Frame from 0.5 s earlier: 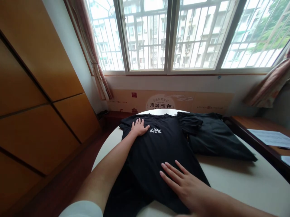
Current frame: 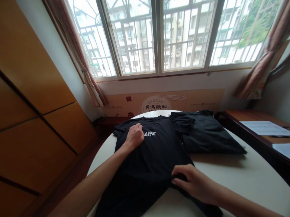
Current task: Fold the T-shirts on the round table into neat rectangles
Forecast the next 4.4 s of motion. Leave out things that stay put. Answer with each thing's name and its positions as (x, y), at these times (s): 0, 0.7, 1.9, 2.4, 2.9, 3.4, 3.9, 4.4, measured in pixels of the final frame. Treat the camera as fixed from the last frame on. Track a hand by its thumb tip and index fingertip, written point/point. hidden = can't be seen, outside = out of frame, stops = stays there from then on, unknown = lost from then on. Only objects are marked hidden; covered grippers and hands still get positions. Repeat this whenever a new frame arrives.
black T-shirt with white and yellow print: (150, 158) (149, 157) (149, 163) (150, 165) (150, 164) (149, 163) (151, 159) (154, 161)
left hand: (143, 133)/(144, 128) (165, 186)/(167, 189) unknown
right hand: (174, 183)/(173, 183) (172, 171)/(174, 174) (171, 181)/(166, 159) (171, 190)/(165, 163) unknown

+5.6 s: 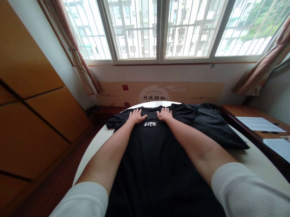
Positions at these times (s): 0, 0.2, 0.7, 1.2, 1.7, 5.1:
left hand: (147, 115)/(141, 109) (146, 114)/(140, 109) (144, 115)/(140, 110) (144, 115)/(141, 110) (145, 115)/(141, 110) (142, 120)/(138, 115)
right hand: (157, 112)/(164, 108) (154, 113)/(154, 108) (151, 114)/(152, 111) (149, 114)/(151, 110) (149, 113)/(150, 109) unknown

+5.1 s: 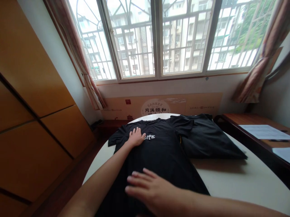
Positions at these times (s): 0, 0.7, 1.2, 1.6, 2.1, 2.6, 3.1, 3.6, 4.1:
black T-shirt with white and yellow print: (152, 162) (155, 164) (153, 165) (151, 166) (151, 166) (151, 166) (151, 166) (149, 172) (149, 172)
left hand: (144, 133)/(140, 128) (146, 134)/(141, 129) (144, 128)/(137, 125) (145, 128)/(140, 123) (141, 129)/(133, 124) (143, 144)/(141, 137) (124, 140)/(121, 135) (115, 143)/(115, 138) (114, 144)/(114, 138)

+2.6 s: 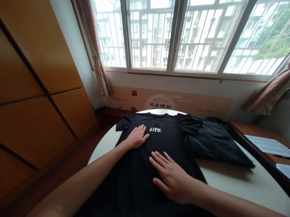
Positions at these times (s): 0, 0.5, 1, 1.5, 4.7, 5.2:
black T-shirt with white and yellow print: (153, 157) (153, 157) (153, 162) (153, 161) (143, 159) (144, 160)
left hand: (148, 135)/(146, 128) (129, 128)/(126, 123) (120, 129)/(120, 125) (119, 130)/(119, 125) unknown
right hand: (153, 181)/(149, 158) outside/(161, 207) outside/(164, 212) outside/(168, 216) (165, 166)/(162, 151) (175, 153)/(169, 143)

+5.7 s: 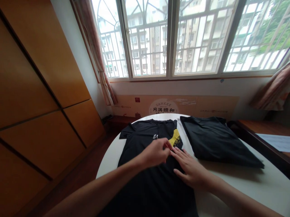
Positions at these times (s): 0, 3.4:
black T-shirt with white and yellow print: (152, 168) (155, 158)
left hand: (168, 153)/(172, 151) (160, 123)/(161, 119)
right hand: (174, 171)/(168, 153) (163, 202)/(156, 189)

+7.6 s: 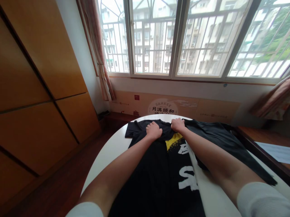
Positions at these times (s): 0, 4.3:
left hand: (161, 128)/(154, 124) (145, 123)/(145, 121)

